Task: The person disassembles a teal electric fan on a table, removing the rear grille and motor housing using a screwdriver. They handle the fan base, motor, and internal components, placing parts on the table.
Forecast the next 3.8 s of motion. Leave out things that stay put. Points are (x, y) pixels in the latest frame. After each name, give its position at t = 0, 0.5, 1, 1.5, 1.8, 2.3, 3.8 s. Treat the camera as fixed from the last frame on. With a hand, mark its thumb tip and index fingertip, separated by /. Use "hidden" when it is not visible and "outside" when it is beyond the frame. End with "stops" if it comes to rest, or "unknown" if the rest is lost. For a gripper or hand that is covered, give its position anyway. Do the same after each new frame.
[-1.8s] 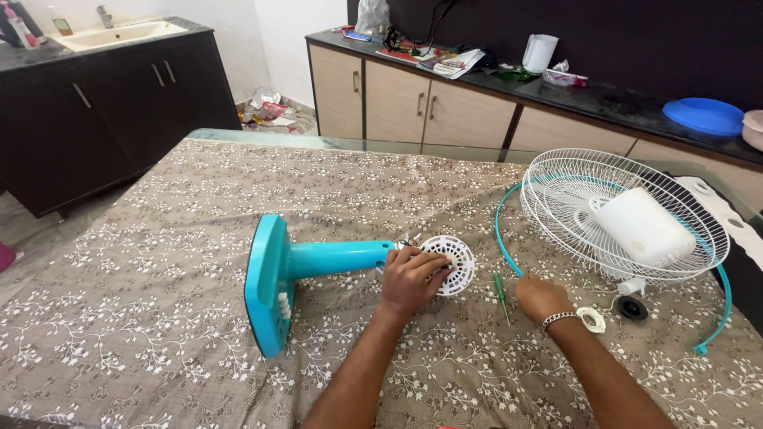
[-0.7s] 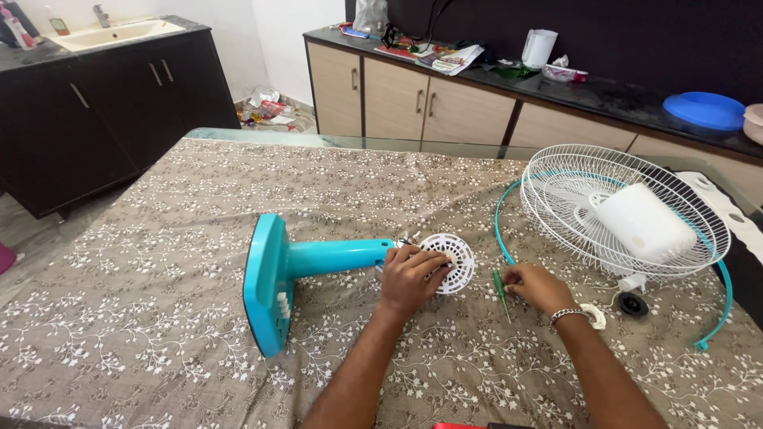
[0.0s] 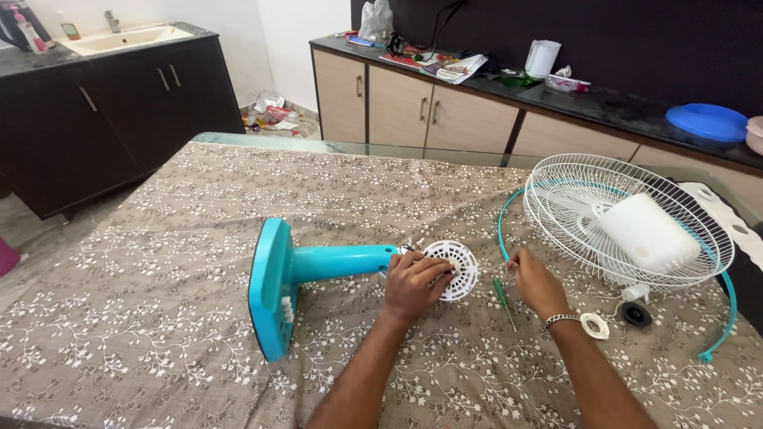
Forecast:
small metal screw: (507, 263) (478, 263) (478, 264) (475, 259) (474, 261) hidden hidden
right hand: (512, 264)/(514, 266) (484, 262)/(482, 256) (482, 268)/(478, 264) (481, 264)/(479, 256) (478, 268)/(476, 260) (465, 280)/(465, 270) (446, 301)/(472, 273)

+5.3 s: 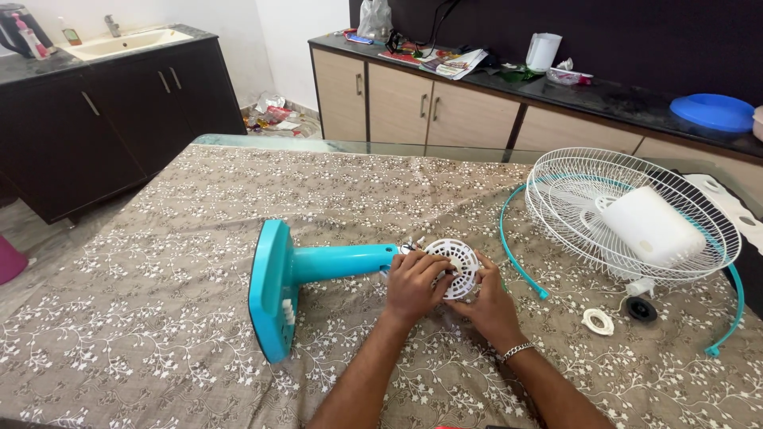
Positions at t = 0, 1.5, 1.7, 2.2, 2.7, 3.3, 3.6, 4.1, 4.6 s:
right hand: (447, 300)/(476, 273) (469, 275)/(472, 268) stops

